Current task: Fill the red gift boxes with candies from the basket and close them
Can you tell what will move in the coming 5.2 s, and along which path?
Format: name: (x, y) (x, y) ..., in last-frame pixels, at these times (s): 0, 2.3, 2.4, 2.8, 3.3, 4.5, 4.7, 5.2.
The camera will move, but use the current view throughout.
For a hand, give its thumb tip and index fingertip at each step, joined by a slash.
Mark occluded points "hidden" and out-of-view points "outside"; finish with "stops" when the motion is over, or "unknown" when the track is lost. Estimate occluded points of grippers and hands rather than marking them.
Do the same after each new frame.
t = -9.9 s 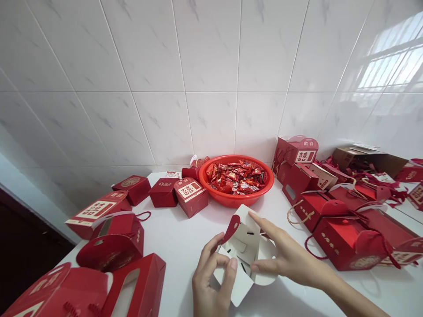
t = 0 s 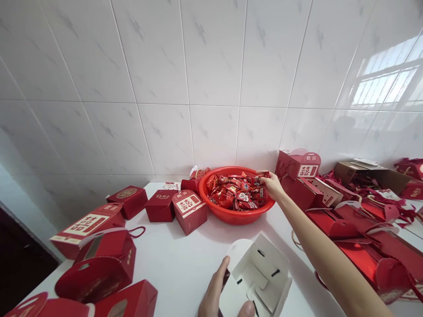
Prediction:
small red gift box with ribbon: hidden hidden (256, 286) (258, 299) (252, 285) (247, 306) (248, 305) (250, 310)
handful of wrapped candies: hidden (262, 179) (269, 178) (260, 234) (254, 280) hidden hidden hidden
right hand: (255, 172)/(254, 171) (254, 180)/(254, 183) (259, 178)/(257, 181) (255, 258)/(251, 257) (250, 235)/(247, 229) (258, 286)/(251, 256) (265, 263)/(255, 252) (261, 278)/(253, 274)

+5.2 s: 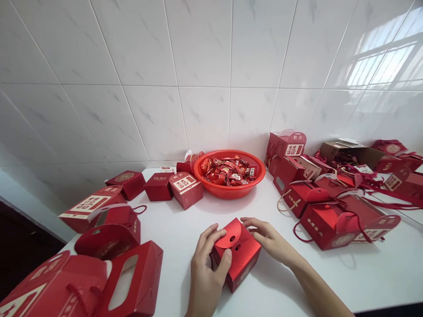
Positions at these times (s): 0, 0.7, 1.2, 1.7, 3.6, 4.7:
small red gift box with ribbon: (236, 254) (240, 259) (248, 259) (246, 257) (356, 262) (356, 262)
red gift box with window: (132, 280) (132, 280) (132, 280) (132, 280) (132, 280) (234, 256)
left hand: (225, 247)/(225, 233) (220, 241)/(212, 226) (262, 247)/(254, 211) (267, 255)/(262, 221) (191, 246)/(191, 238) (217, 250)/(209, 233)
right hand: (245, 233)/(240, 231) (257, 221)/(253, 217) (237, 243)/(239, 241) (241, 237)/(236, 244) (379, 247)/(374, 241) (233, 231)/(232, 223)

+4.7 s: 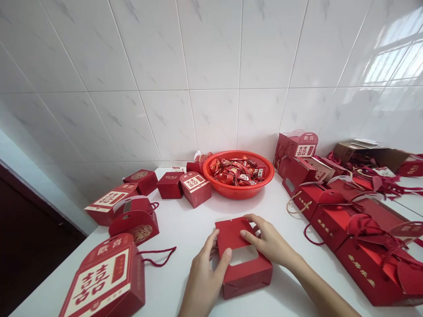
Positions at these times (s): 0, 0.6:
red gift box with window: (242, 255) (237, 235)
right hand: (241, 230)/(240, 222) (253, 203)/(253, 211)

